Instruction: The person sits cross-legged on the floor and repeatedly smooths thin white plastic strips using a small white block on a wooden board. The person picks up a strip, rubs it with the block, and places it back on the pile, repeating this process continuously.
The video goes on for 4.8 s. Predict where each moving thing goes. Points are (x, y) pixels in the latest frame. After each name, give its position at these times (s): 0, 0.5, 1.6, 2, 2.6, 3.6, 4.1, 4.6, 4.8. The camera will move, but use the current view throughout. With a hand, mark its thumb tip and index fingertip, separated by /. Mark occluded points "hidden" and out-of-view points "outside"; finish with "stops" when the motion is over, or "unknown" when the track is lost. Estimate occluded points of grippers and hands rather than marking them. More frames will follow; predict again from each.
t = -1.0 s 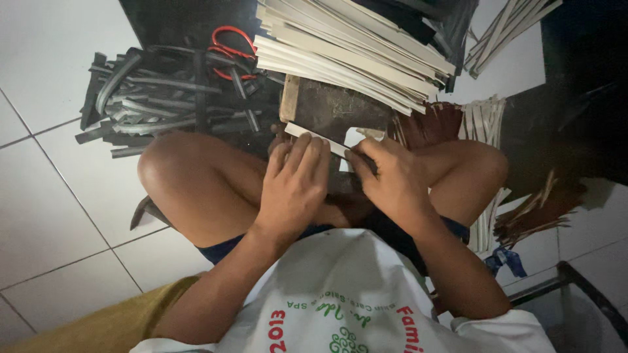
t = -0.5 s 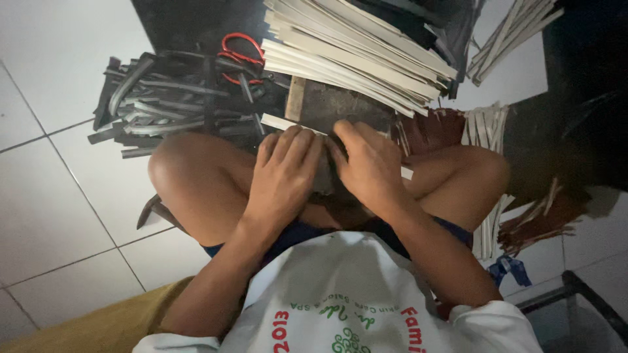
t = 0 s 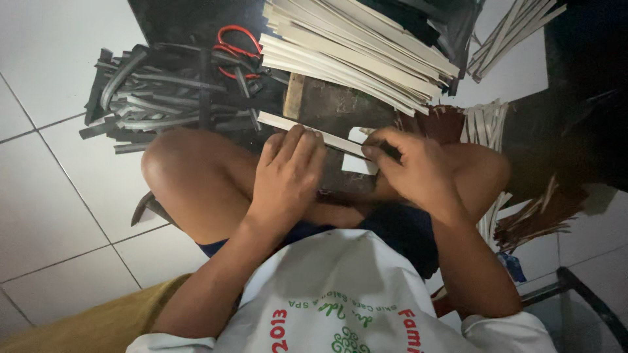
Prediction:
thin white strip with dark backing: (332, 141) (332, 142) (310, 132) (308, 132) (307, 133) (310, 132) (333, 134) (334, 160) (347, 174)
left hand: (317, 162)/(317, 136) (323, 164)/(328, 136) (334, 171)/(341, 142) (344, 175)/(350, 146) (371, 212)/(364, 154) (360, 182)/(371, 154) (376, 180)/(375, 187) (337, 165)/(338, 178) (317, 131)/(320, 144)
right hand: (367, 153)/(370, 143) (364, 151)/(365, 141) (365, 149)/(372, 140) (381, 155)/(386, 150) (379, 155)/(385, 150) (374, 155)/(378, 153) (387, 191)/(383, 187) (392, 229)/(385, 227) (400, 243)/(398, 243)

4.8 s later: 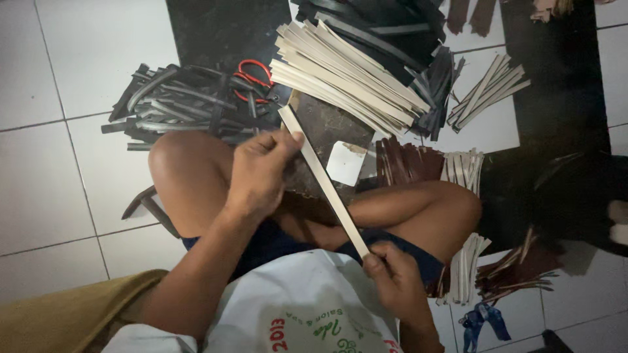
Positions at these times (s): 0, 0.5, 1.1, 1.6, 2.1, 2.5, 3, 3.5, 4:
thin white strip with dark backing: (324, 181) (354, 188) (497, 108) hidden hidden hidden hidden hidden hidden
left hand: (299, 135)/(301, 147) (348, 141)/(345, 143) (365, 134)/(367, 116) (284, 162)/(290, 156) (290, 157)/(293, 152) (290, 152)/(293, 144) (294, 132)/(296, 124) (290, 141)/(284, 124) (284, 137)/(279, 122)
right hand: (369, 258)/(368, 260) (363, 259)/(368, 237) (460, 161)/(460, 154) (434, 130)/(440, 123) (381, 53)/(391, 31) (383, 24)/(382, 9) (371, 27)/(377, 21) (324, 151)/(329, 136) (340, 88)/(340, 82)

